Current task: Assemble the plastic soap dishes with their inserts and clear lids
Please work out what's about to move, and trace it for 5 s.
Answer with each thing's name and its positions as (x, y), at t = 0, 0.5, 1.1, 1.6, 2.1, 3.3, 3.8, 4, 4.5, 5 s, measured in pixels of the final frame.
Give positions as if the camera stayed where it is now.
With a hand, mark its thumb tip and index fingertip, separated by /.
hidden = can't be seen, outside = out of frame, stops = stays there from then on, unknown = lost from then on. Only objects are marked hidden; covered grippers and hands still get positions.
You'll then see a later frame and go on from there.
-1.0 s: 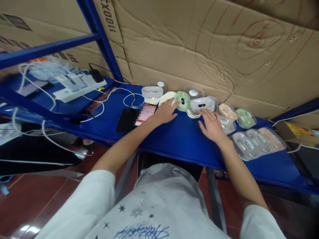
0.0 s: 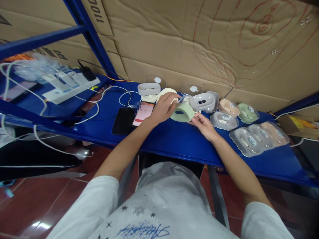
green slotted soap dish insert: (182, 113) (182, 104) (178, 104) (189, 123) (171, 139) (165, 129) (162, 124) (165, 124) (166, 122) (171, 111)
gray slotted soap dish insert: (202, 102) (202, 102) (202, 102) (201, 105) (179, 123) (195, 104) (194, 106) (194, 113) (198, 109) (197, 136)
cream soap dish base: (188, 100) (188, 100) (188, 100) (188, 100) (188, 100) (188, 100) (188, 100) (188, 100) (190, 108) (189, 119)
clear soap dish lid: hidden hidden hidden hidden hidden (186, 122) (186, 122) (186, 122) (194, 135) (195, 113)
left hand: (176, 104)/(182, 99) (185, 116)/(182, 98) (181, 113)/(178, 100) (187, 138)/(192, 121) (167, 150)/(168, 136) (175, 145)/(180, 141) (182, 142)/(185, 131) (183, 143)/(190, 132) (183, 140)/(188, 131) (182, 122)/(195, 116)
right hand: (191, 119)/(188, 119) (184, 127)/(180, 119) (189, 125)/(182, 117) (201, 112)/(198, 108) (181, 133)/(177, 127) (187, 106)/(186, 104) (192, 116)/(188, 105) (192, 121)/(189, 110) (195, 119)/(192, 109) (194, 146)/(193, 141)

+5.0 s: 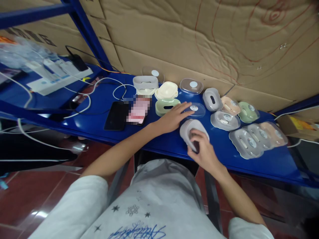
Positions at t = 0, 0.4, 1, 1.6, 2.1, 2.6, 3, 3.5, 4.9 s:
gray slotted soap dish insert: (194, 134) (192, 142) (178, 135) (179, 133) (178, 133) (180, 133) (180, 132) (180, 132) (241, 109)
cream soap dish base: (187, 116) (186, 127) hidden hidden hidden hidden hidden hidden hidden
clear soap dish lid: (193, 110) (194, 110) (194, 110) (194, 110) (196, 109) (180, 130) (180, 130) (180, 130) (243, 106)
left hand: (179, 119)/(194, 113) (175, 138)/(185, 133) (170, 146)/(174, 132) (173, 98)/(171, 91) (193, 117)/(196, 104) (171, 142)/(175, 127) (172, 141)/(176, 129) (171, 141)/(178, 129) (170, 133)/(175, 125)
right hand: (191, 145)/(191, 140) (195, 156)/(186, 150) (180, 147)/(171, 142) (179, 144)/(177, 134) (180, 144)/(183, 128) (184, 142)/(191, 124) (183, 142)/(191, 127) (186, 144)/(189, 127) (203, 108)/(207, 101)

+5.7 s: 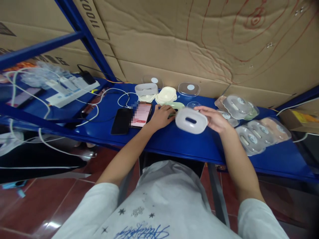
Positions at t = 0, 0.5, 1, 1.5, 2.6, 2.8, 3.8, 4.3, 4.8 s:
green slotted soap dish insert: (174, 107) (175, 110) (177, 108) (174, 118) (180, 133) (170, 134) (168, 127) (168, 132) (166, 132)
gray slotted soap dish insert: (191, 121) (182, 128) (195, 122) stops
cream soap dish base: (166, 94) (168, 93) (169, 94) (167, 95) (166, 140) hidden hidden hidden hidden
clear soap dish lid: (195, 107) (195, 107) (195, 107) (195, 107) (195, 107) (195, 107) (200, 105) (175, 120) (166, 129)
left hand: (175, 116)/(176, 113) (170, 102)/(171, 98) (169, 101)/(166, 101) (167, 103)/(167, 102) (166, 148)/(168, 127) (167, 146)/(171, 131) (165, 138)/(166, 129) (166, 142)/(164, 123) (166, 142)/(166, 125)
right hand: (199, 111)/(195, 110) (186, 117)/(183, 114) (186, 126)/(179, 121) (179, 126)/(171, 123) (183, 145)/(176, 138) (172, 147)/(166, 140) (204, 117)/(198, 112) (186, 106)/(181, 111) (173, 136)/(168, 123)

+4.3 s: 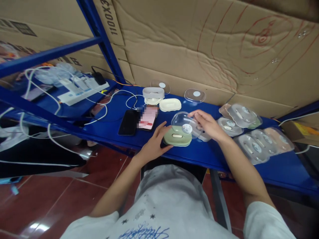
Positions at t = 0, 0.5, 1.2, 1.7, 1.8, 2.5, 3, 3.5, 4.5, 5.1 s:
green slotted soap dish insert: (177, 136) (176, 136) (175, 136) (175, 137) (174, 137) (202, 110) stops
gray slotted soap dish insert: (203, 133) (203, 133) (203, 133) (203, 133) (203, 133) (196, 134) (196, 126) (186, 134) (196, 130) (197, 129)
cream soap dish base: (170, 105) (170, 105) (170, 105) (170, 105) (170, 105) (171, 104) (181, 131) hidden hidden hidden
clear soap dish lid: (185, 125) (177, 133) (176, 134) (176, 135) (175, 135) (203, 108) stops
clear soap dish lid: (195, 96) (195, 96) (195, 96) (195, 96) (195, 96) (195, 96) (195, 96) (195, 96) (180, 101) (175, 105)
left hand: (172, 145)/(171, 127) (172, 145)/(174, 129) (171, 144)/(172, 128) (171, 145)/(172, 128) (172, 145)/(173, 129) (179, 109)/(180, 101) (176, 136)/(180, 133) (180, 143)/(184, 138) (178, 103)/(180, 99) (173, 113)/(173, 106)
right hand: (194, 112)/(188, 116) (180, 140)/(175, 127) (182, 141)/(175, 132) (177, 145)/(172, 132) (177, 146)/(172, 132) (199, 144)/(192, 136) (199, 136)/(196, 129) (190, 145)/(183, 140) (194, 141)/(191, 135) (195, 141)/(193, 133)

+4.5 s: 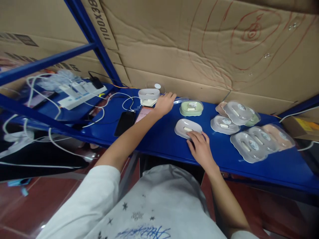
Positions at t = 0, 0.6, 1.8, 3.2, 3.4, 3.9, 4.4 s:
gray slotted soap dish insert: (188, 129) (190, 128) (187, 131) (198, 120) stops
gray slotted soap dish insert: (149, 94) (149, 94) (149, 94) (149, 94) (149, 94) (171, 106) (174, 127)
cream soap dish base: (149, 102) (149, 102) (149, 102) (172, 110) (174, 125) (173, 127) hidden
clear soap dish lid: (174, 100) (170, 105) (187, 128) (199, 118) stops
left hand: (172, 102)/(175, 99) (168, 113)/(168, 106) (185, 139)/(190, 125) (165, 115)/(170, 114) (172, 128)/(176, 127) (168, 118)/(169, 114) (172, 140)/(176, 136)
right hand: (188, 141)/(185, 134) (189, 140)/(188, 132) (190, 140)/(196, 124) (192, 139)/(193, 127) (191, 140)/(188, 129) stops

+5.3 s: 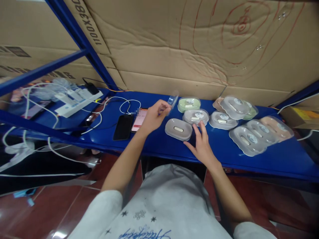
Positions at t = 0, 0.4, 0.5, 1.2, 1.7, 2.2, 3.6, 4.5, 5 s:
gray slotted soap dish insert: (178, 129) (177, 132) (177, 132) (177, 130) (177, 130) (177, 130) (176, 132) (172, 118) (169, 111)
clear soap dish lid: (171, 103) (180, 129) (181, 128) (177, 128) (176, 127) (176, 128) (175, 129) (170, 115) (167, 99)
left hand: (169, 110)/(170, 110) (175, 134)/(176, 136) (174, 132)/(174, 128) (177, 139)/(174, 122) (178, 138)/(173, 121) (177, 138)/(173, 120) (173, 140)/(172, 124) (164, 125)/(168, 112) (167, 104)/(165, 99)
right hand: (186, 142)/(193, 125) (186, 146)/(189, 128) (186, 144)/(187, 128) (190, 139)/(183, 127) (187, 139)/(185, 125) (186, 140)/(183, 127) (187, 140)/(182, 129) (190, 115)/(184, 106) unknown

